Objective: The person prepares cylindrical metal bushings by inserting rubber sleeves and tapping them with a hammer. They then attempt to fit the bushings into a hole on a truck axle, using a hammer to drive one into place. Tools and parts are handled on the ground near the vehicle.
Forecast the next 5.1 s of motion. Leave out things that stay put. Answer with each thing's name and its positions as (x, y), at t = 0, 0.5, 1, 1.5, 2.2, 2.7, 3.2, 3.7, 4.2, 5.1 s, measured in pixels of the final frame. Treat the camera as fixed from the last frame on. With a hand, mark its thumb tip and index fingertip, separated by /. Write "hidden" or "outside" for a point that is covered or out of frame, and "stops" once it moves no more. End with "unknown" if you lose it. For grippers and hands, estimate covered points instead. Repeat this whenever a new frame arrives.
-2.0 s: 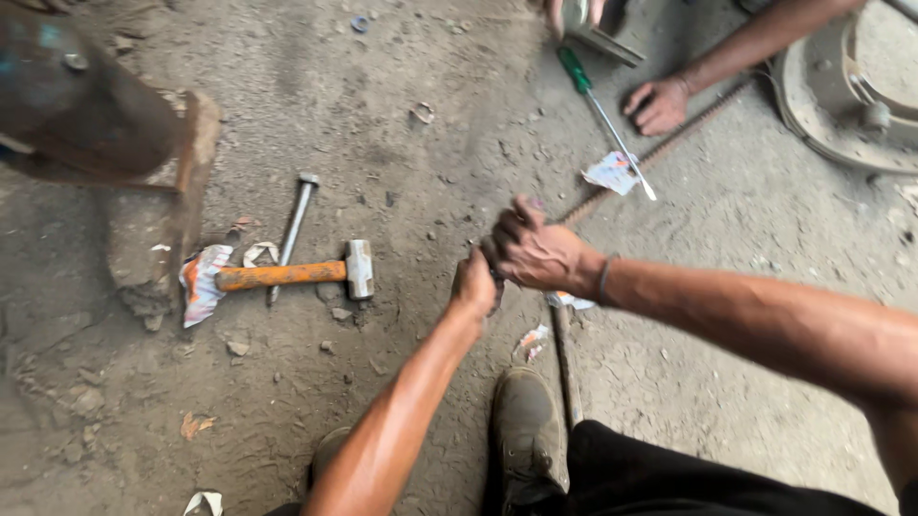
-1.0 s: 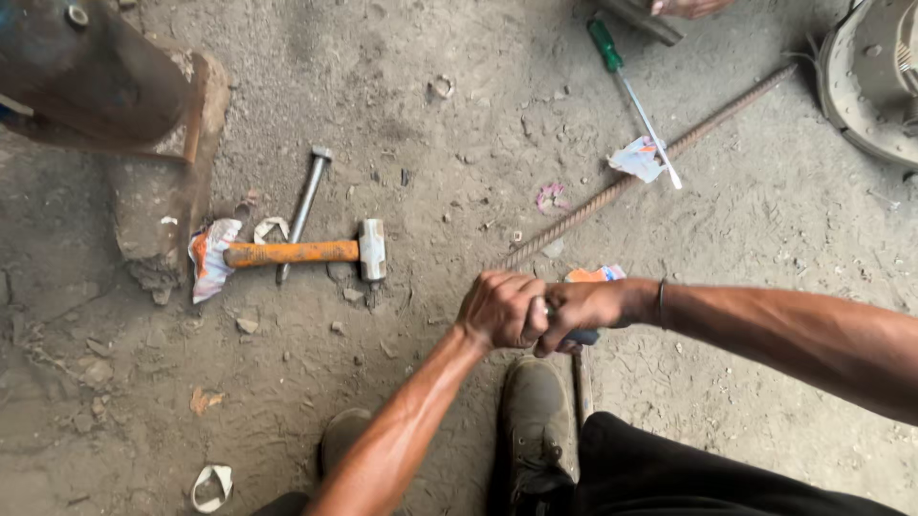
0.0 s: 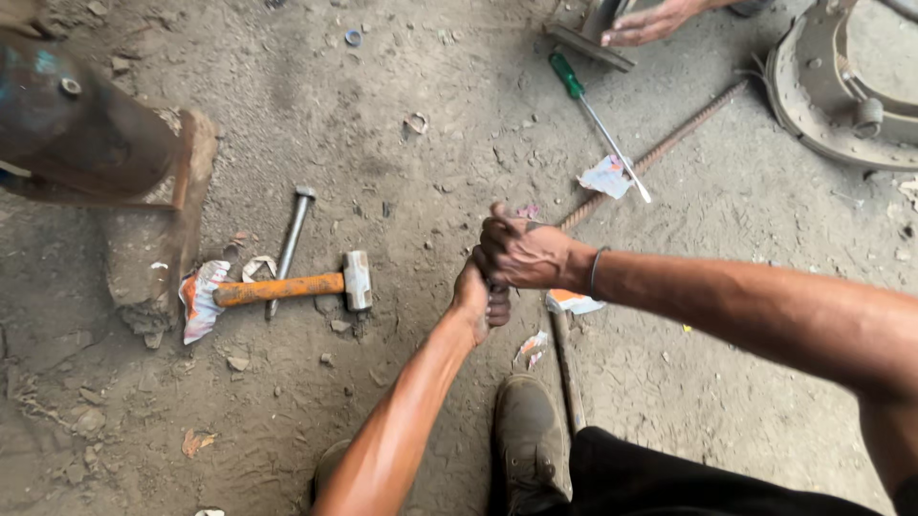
dark curled sleeve: hidden hidden (581, 359) hidden hidden hidden hidden (571, 358) (570, 346) (568, 326)
left hand: (479, 246)/(493, 284) (496, 274)/(506, 306) (542, 320)/(524, 336) (483, 253)/(497, 291) (503, 284)/(498, 303) (473, 254)/(483, 288) (500, 280)/(510, 311) (528, 322)/(516, 337) (481, 258)/(482, 268) (526, 292)/(515, 320)
right hand: (509, 261)/(526, 265) (529, 301)/(544, 306) (536, 361)/(528, 352) (517, 288)/(527, 280) (526, 331)/(523, 321) (500, 267)/(513, 272) (535, 317)/(541, 306) (528, 361)/(514, 349) (506, 268)/(502, 255) (526, 329)/(521, 328)

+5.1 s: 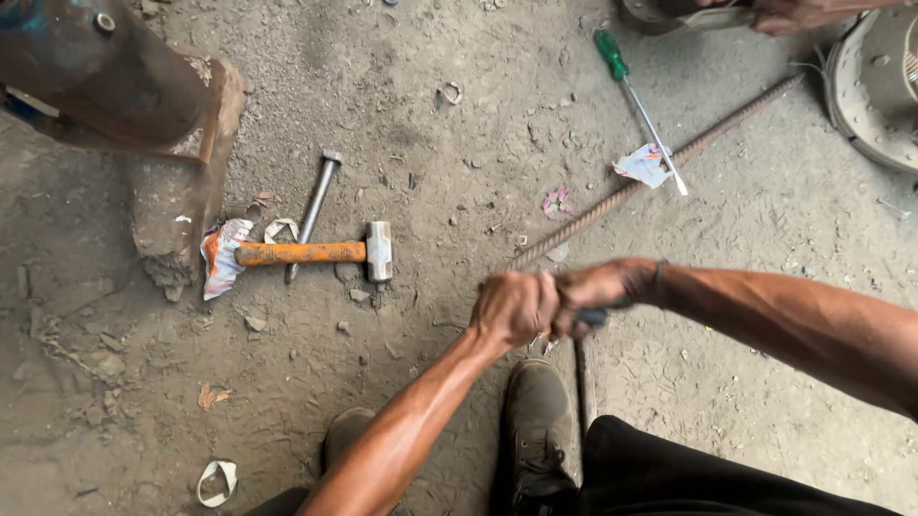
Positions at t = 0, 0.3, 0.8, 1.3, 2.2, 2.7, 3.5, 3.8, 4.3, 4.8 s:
shiny cylindrical metal bushing: hidden hidden hidden hidden hidden hidden (466, 223) (461, 211) (440, 201) (410, 182)
dark curled sleeve: (588, 315) (592, 324) (598, 339) hidden hidden (593, 316) (570, 292) (570, 294) (588, 369) (588, 369)
left hand: (546, 277)/(531, 305) (503, 231)/(517, 251) (551, 304)/(539, 309) (521, 239)/(516, 268) (535, 270)/(526, 292) (545, 268)/(534, 295) (417, 208)/(446, 224) (425, 209)/(468, 242) (405, 203)/(453, 221) (377, 197)/(414, 144)
right hand: (545, 316)/(539, 314) (542, 260)/(556, 256) (546, 335)/(549, 333) (542, 295)/(545, 287) (535, 308)/(545, 310) (548, 344)/(555, 344) (558, 321)/(549, 283) (549, 323)/(545, 288) (529, 307)/(523, 274) (570, 211)/(573, 92)

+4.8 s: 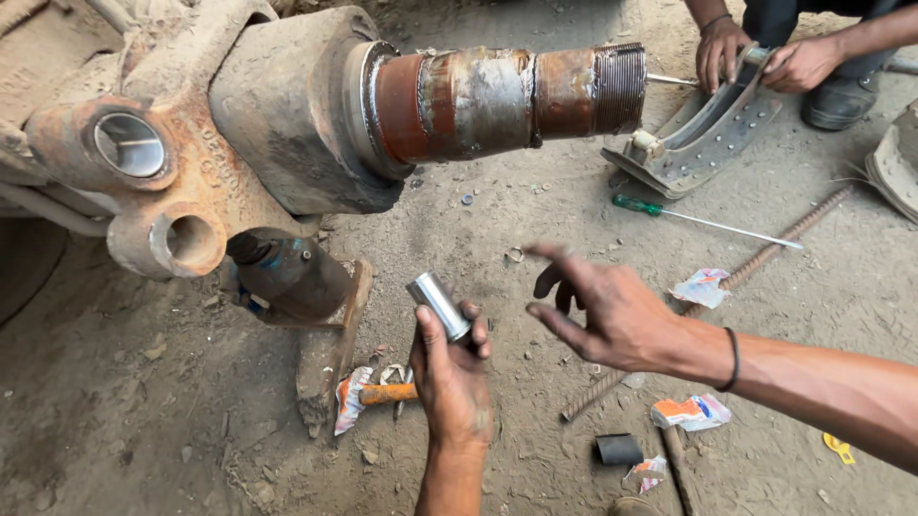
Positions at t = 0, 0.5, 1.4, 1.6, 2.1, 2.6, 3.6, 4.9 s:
shiny cylindrical metal bushing: (440, 307) (440, 313) (437, 284) (444, 351) (437, 342) (420, 326) stops
left hand: (418, 315)/(445, 287) (416, 316)/(448, 298) (410, 279)/(444, 289) (434, 341)/(432, 371) (422, 337)/(436, 369) (402, 318)/(424, 348) (408, 313)/(428, 345) (409, 314)/(427, 341)
right hand: (540, 314)/(527, 247) (552, 230)/(542, 146) (449, 282)/(416, 194) (290, 268)/(214, 202) (284, 255)/(196, 195) (310, 232)/(215, 165) (323, 169)/(213, 126) (289, 201)/(195, 167)

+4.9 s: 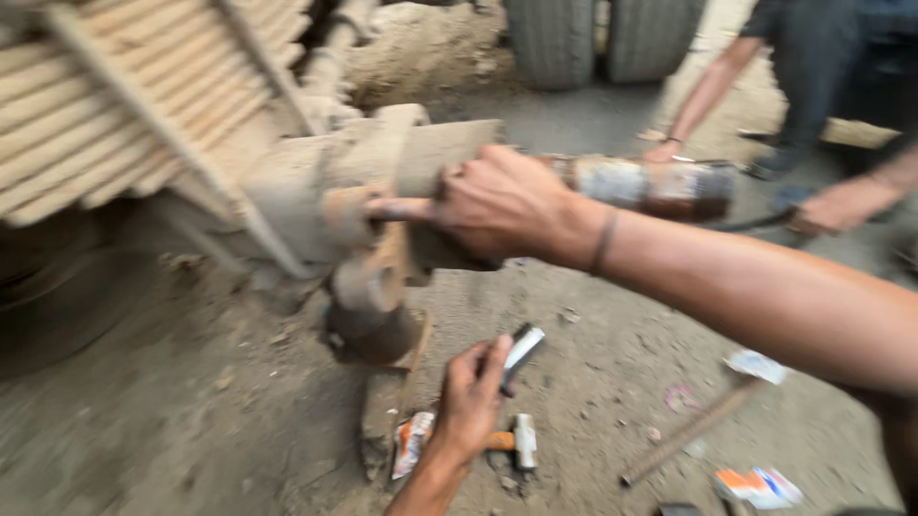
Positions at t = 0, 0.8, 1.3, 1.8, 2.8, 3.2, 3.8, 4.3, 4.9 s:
shiny cylindrical metal bushing: (518, 354) (495, 357) (483, 369) (481, 363) (478, 364) (492, 364) (492, 355) (482, 362) (485, 351)
left hand: (505, 341)/(515, 369) (478, 344)/(495, 368) (475, 342)/(489, 362) (470, 342)/(483, 364) (463, 348)/(476, 368) (479, 353)/(486, 384) (479, 346)/(492, 376) (447, 336)/(471, 342) (451, 339)/(469, 347)
right hand: (429, 235)/(366, 204) (396, 266)/(358, 196) (384, 269)/(333, 232) (384, 307)/(350, 198) (374, 278)/(337, 216) (397, 292)/(349, 217) (415, 289)/(360, 224) (522, 373)/(487, 341) (521, 383)/(507, 360)

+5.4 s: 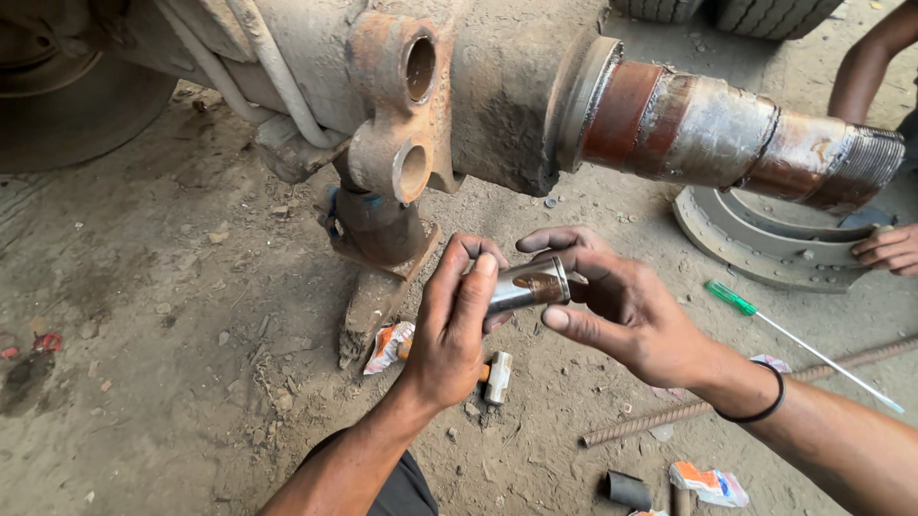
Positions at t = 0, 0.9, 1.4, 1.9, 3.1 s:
shiny cylindrical metal bushing: (525, 285) (547, 300) (535, 326) (546, 306) (547, 302)
left hand: (482, 263)/(502, 276) (527, 305)/(521, 290) (519, 282)/(530, 303) (500, 289)/(506, 290) (494, 266)/(513, 273)
right hand: (557, 322)/(532, 286) (558, 333)/(547, 300) (549, 358)/(553, 319) (552, 331)/(536, 285) (569, 355)/(557, 317)

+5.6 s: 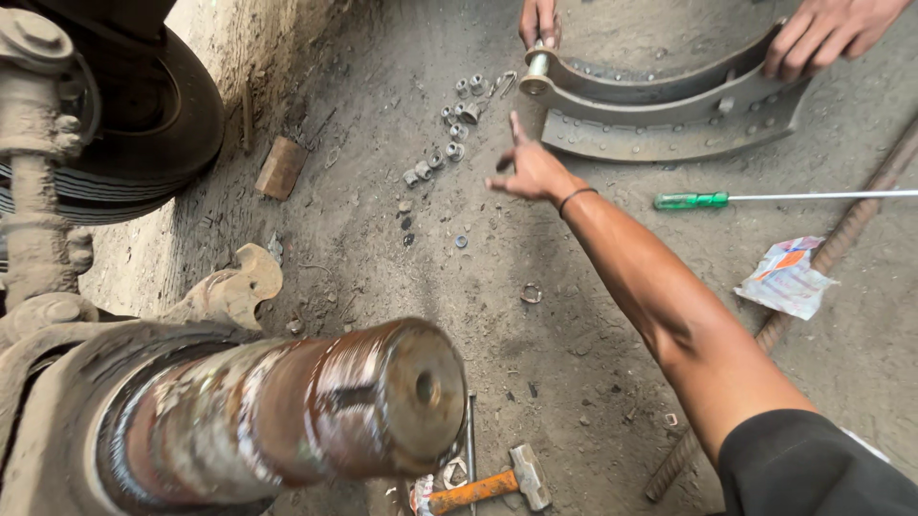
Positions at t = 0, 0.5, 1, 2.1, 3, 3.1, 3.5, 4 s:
right hand: (490, 184)/(506, 161) (505, 192)/(519, 156) outside/(328, 500) outside outside outside outside outside

